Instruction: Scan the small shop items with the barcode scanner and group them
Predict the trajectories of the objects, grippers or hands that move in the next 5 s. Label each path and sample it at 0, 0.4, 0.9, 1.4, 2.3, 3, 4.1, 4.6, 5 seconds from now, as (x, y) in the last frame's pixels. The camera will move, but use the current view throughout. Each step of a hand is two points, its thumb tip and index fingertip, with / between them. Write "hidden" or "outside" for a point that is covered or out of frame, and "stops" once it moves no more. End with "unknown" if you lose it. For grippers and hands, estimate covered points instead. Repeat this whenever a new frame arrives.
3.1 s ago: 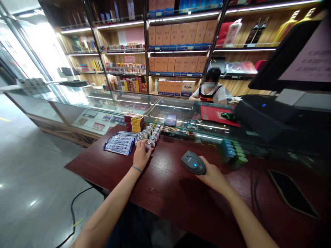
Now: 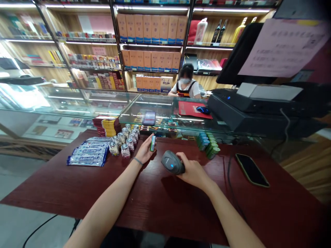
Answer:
gray handheld barcode scanner: (172, 163) (173, 163) (176, 160) (182, 155) (187, 155) (188, 154) (246, 141) (250, 142) (241, 141)
small blue-green gum pack: (153, 143) (152, 142) (152, 141) (149, 135) (147, 131) stops
small blue-green gum pack: (204, 145) (204, 145) (204, 145) (204, 145) (204, 145) (204, 145) (204, 145) (206, 145) (192, 144)
left hand: (153, 139)/(153, 134) (152, 139)/(154, 134) (155, 141)/(151, 133) (151, 137)/(148, 131) (149, 133)/(146, 129) (150, 133)/(146, 129) (197, 147)/(196, 137) (205, 150)/(208, 142) (193, 146)/(190, 140)
right hand: (178, 172)/(175, 158) (179, 172)/(178, 165) (181, 169)/(180, 161) (185, 165)/(185, 157) (188, 165)/(188, 154) (188, 164)/(189, 155) (233, 146)/(238, 154) (238, 147)/(240, 155) (229, 147)/(233, 151)

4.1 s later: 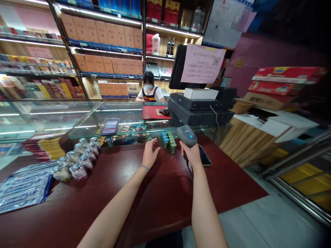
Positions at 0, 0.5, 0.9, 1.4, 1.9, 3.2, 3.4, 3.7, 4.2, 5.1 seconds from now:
gray handheld barcode scanner: (187, 135) (189, 135) (184, 136) (144, 155) (132, 172) (138, 164) (139, 163) (140, 163) (139, 164) (164, 141)
small blue-green gum pack: (165, 143) (166, 144) (154, 146) (113, 156) (110, 155) (107, 148) (108, 145) stops
left hand: (158, 148)/(156, 139) (166, 148)/(167, 140) (154, 147)/(152, 142) (111, 153)/(111, 146) (108, 153)/(109, 147) (112, 149)/(106, 145) (112, 147)/(107, 144) (112, 146)/(107, 143) (112, 145)/(107, 142) (120, 144)/(115, 138)
right hand: (179, 141)/(184, 146) (182, 141)/(185, 147) (176, 143)/(181, 144) (146, 164)/(147, 154) (138, 180)/(136, 170) (141, 173)/(141, 163) (143, 171)/(142, 162) (143, 171)/(142, 162) (143, 171)/(142, 162) (160, 149)/(163, 143)

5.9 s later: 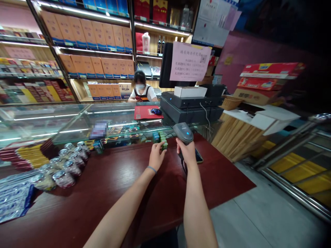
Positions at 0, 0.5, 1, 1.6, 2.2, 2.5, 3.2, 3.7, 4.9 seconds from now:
gray handheld barcode scanner: (183, 132) (176, 134) (138, 153) (121, 180) (126, 168) (129, 164) (138, 155) (139, 155) (173, 134)
small green gum pack: (164, 146) (147, 147) (104, 160) (101, 159) (103, 160) (103, 154) (111, 143) stops
left hand: (165, 150)/(164, 142) (146, 149)/(143, 144) (100, 156)/(102, 150) (98, 156)/(100, 151) (99, 157)/(99, 150) (106, 154)/(101, 148) (113, 144)/(108, 141) (114, 144)/(108, 142) (148, 148)/(145, 139)
right hand: (176, 138)/(180, 142) (168, 140)/(173, 141) (139, 162)/(141, 153) (129, 184)/(126, 175) (132, 176)/(130, 167) (132, 173)/(132, 164) (138, 164)/(140, 156) (138, 164)/(139, 156) (166, 141)/(170, 143)

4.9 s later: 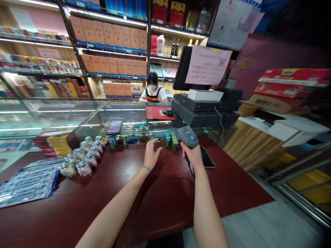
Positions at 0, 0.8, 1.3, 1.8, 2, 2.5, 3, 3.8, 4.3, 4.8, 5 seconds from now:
gray handheld barcode scanner: (188, 136) (195, 132) (176, 134) (148, 157) (138, 163) (137, 169) (146, 155) (154, 147) (154, 148) (157, 145) (169, 137)
small green gum pack: (175, 145) (175, 146) (144, 149) (119, 153) (116, 153) (116, 152) (118, 151) (124, 141) stops
left hand: (160, 148)/(158, 139) (175, 148)/(175, 144) (141, 146)/(141, 142) (116, 150)/(115, 143) (113, 150)/(113, 143) (112, 149)/(112, 143) (119, 149)/(114, 143) (127, 141)/(122, 139) (127, 141)/(122, 140) (127, 141)/(121, 137) (132, 140)/(125, 136)
right hand: (181, 142)/(185, 145) (187, 139)/(192, 137) (176, 141)/(180, 133) (150, 160)/(148, 151) (142, 171)/(140, 161) (142, 177)/(141, 169) (148, 165)/(148, 156) (154, 158)/(154, 147) (154, 157)/(153, 147) (156, 154)/(157, 144) (166, 146)/(168, 139)

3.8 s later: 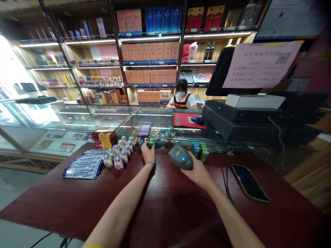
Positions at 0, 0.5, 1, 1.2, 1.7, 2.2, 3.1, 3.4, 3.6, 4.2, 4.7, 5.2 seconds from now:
gray handheld barcode scanner: (181, 156) (181, 157) (184, 155) (200, 148) (241, 142) (237, 142) (165, 170) (159, 179) (159, 182) (162, 176) (166, 171) (168, 169)
small blue-green gum pack: (196, 151) (196, 151) (196, 151) (196, 151) (196, 151) (195, 149) (140, 155) (140, 156) (140, 154) (140, 155) (139, 149) (140, 147)
left hand: (154, 145)/(150, 142) (154, 145)/(150, 143) (154, 145)/(148, 140) (158, 145)/(152, 140) (194, 154)/(194, 145) (195, 154)/(196, 149) (139, 152)/(139, 147) (138, 152)/(139, 147) (138, 151)/(140, 147) (138, 152)/(137, 148) (142, 151)/(137, 144) (142, 148)/(139, 145)
right hand: (181, 168)/(181, 156) (181, 167)/(180, 156) (183, 165)/(184, 153) (195, 157)/(197, 150) (229, 149)/(233, 158) (226, 149)/(231, 157) (170, 180)/(169, 165) (165, 188)/(162, 174) (166, 190)/(163, 180) (168, 185)/(165, 174) (170, 180)/(169, 169) (171, 179)/(171, 168)

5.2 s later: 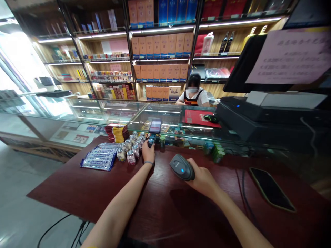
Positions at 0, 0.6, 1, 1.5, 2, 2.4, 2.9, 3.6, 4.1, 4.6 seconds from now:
gray handheld barcode scanner: (182, 167) (183, 167) (187, 161) (223, 144) (267, 143) (280, 145) (258, 144) (182, 163) (176, 172) (180, 168)
small green gum pack: (219, 156) (219, 156) (219, 156) (219, 156) (219, 156) (220, 154) (203, 151) (154, 148) stops
left hand: (154, 144)/(151, 140) (154, 143)/(151, 139) (156, 143)/(150, 136) (160, 142)/(155, 137) (206, 152)/(203, 142) (221, 160)/(222, 150) (204, 151)/(199, 145) (153, 145)/(153, 142) (153, 145)/(154, 142) (153, 145)/(151, 141)
right hand: (185, 177)/(185, 166) (188, 176)/(187, 166) (190, 172)/(190, 162) (216, 151)/(217, 151) (256, 151)/(255, 152) (267, 152)/(268, 153) (246, 151)/(252, 154) (187, 172)/(187, 157) (182, 180)/(181, 173) (186, 177)/(184, 167)

